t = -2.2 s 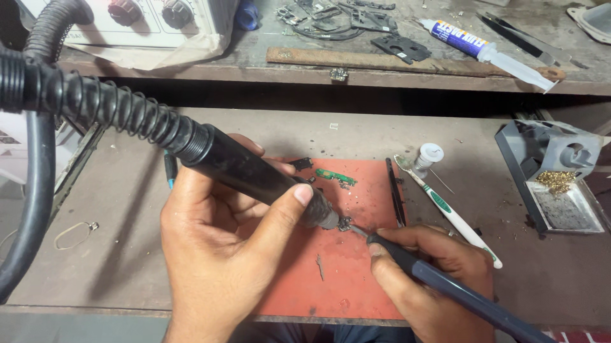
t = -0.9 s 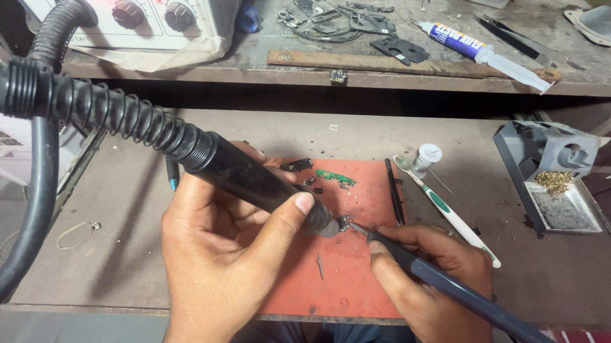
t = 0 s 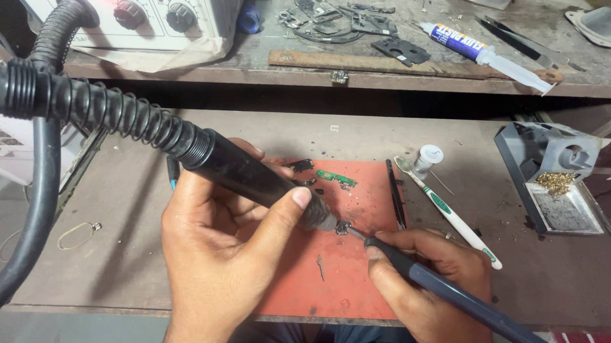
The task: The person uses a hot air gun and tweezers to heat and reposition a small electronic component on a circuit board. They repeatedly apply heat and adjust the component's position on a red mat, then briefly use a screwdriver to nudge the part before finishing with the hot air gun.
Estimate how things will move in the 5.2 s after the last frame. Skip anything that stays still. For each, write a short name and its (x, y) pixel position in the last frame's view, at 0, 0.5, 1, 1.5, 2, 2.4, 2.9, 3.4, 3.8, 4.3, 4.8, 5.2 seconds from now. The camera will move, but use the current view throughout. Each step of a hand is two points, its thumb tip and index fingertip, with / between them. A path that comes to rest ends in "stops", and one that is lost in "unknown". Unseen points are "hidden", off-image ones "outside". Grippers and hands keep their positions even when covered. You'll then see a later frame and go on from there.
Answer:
blue-handled soldering iron: (440, 285) (438, 284) (438, 283) (438, 284) (437, 284) (439, 285) (440, 287) (440, 287) (438, 286) (429, 294) (442, 289) (440, 289)
left hand: (297, 197)/(259, 157) (297, 197)/(259, 157) (297, 197)/(260, 157) (297, 197)/(259, 157) (297, 198)/(259, 158) (297, 198)/(258, 158) (296, 198)/(261, 158) (300, 198)/(264, 159) (300, 197)/(262, 160) (288, 192)/(246, 151) (291, 191)/(252, 153) (296, 192)/(258, 152)
right hand: (376, 256)/(382, 241) (374, 254)/(380, 236) (373, 254)/(379, 235) (370, 249)/(382, 227) (372, 252)/(379, 231) (373, 250)/(377, 231) (377, 256)/(381, 240) (374, 252)/(380, 239) (372, 252)/(377, 238) (366, 262)/(373, 243) (378, 249)/(385, 235) (384, 249)/(391, 234)

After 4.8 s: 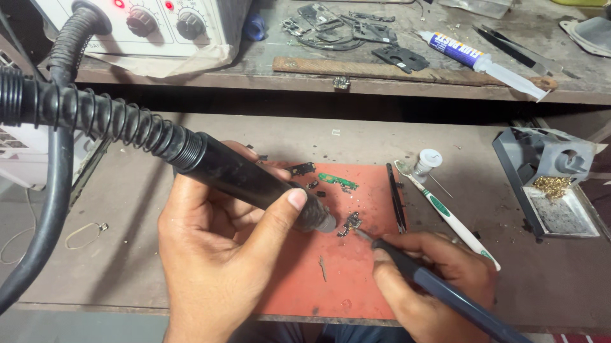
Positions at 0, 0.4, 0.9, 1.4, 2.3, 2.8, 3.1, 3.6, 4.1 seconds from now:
black hot air gun: (241, 177) (247, 177) (245, 177) (262, 169) (275, 172) (280, 167) (375, 123) (572, 104) (509, 98)
blue-handled soldering iron: (443, 293) (442, 293) (438, 290) (444, 293) (484, 289) outside outside outside outside
left hand: (293, 197)/(255, 159) (298, 197)/(261, 158) (298, 197)/(260, 158) (308, 188)/(270, 149) (318, 189)/(280, 151) (328, 188)/(292, 148) (436, 148)/(390, 100) outside/(601, 78) (573, 121)/(525, 78)
right hand: (380, 253)/(386, 239) (385, 253)/(392, 238) (378, 246)/(390, 234) (383, 251)/(390, 233) (410, 249)/(420, 235) outside outside outside (606, 185)/outside

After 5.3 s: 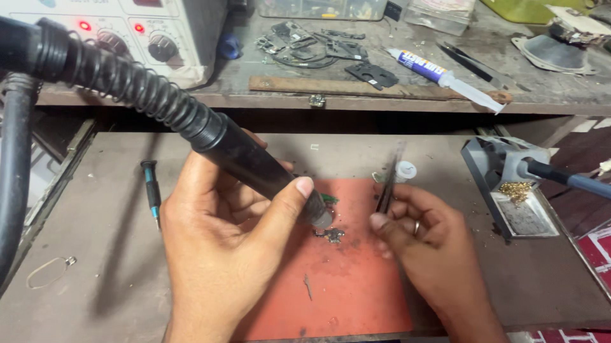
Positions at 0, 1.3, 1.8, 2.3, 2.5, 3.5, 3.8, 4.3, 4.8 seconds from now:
black hot air gun: (253, 166) (261, 173) stops
metal tweezers: (390, 181) (403, 230) (402, 230) (401, 231) stops
left hand: (300, 185)/(262, 148) (305, 193)/(275, 164) (305, 192)/(275, 164) (305, 191)/(275, 163) (306, 192)/(276, 162) (308, 193)/(280, 163) (307, 194)/(276, 164) stops
right hand: (378, 222)/(378, 198) (371, 241)/(371, 226) (371, 239)/(370, 224) (371, 241)/(371, 226) stops

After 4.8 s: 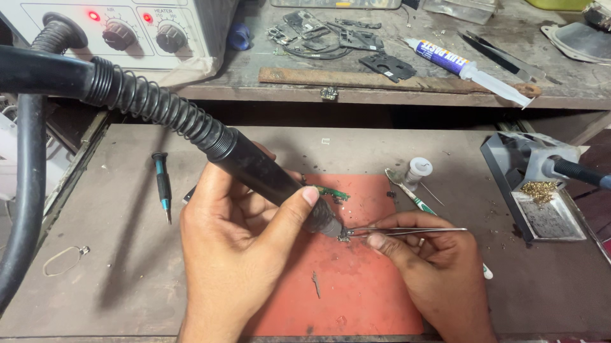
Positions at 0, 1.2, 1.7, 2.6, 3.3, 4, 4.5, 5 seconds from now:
black hot air gun: (261, 174) (237, 178) (239, 186) (237, 182) (237, 180) (233, 187) (226, 193) (222, 197)
left hand: (308, 195)/(274, 162) (287, 193)/(248, 160) (289, 205)/(250, 170) (288, 200)/(248, 162) (288, 197)/(250, 162) (285, 203)/(244, 164) (282, 210)/(222, 158) (275, 208)/(220, 166)

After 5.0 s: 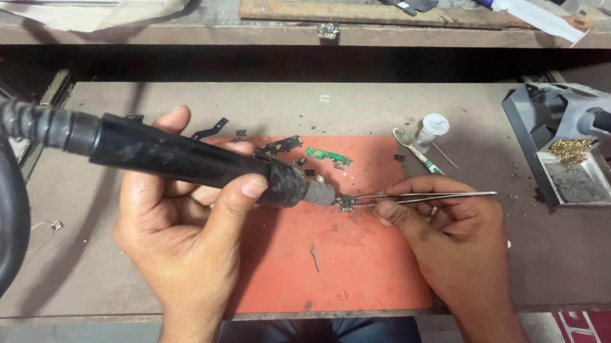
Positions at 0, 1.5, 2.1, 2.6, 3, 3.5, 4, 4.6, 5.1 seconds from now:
black hot air gun: (186, 161) (198, 161) (201, 160) stops
left hand: (256, 176)/(183, 122) (266, 180)/(190, 115) (268, 179)/(196, 116) (267, 178)/(197, 116) (267, 177)/(201, 116) stops

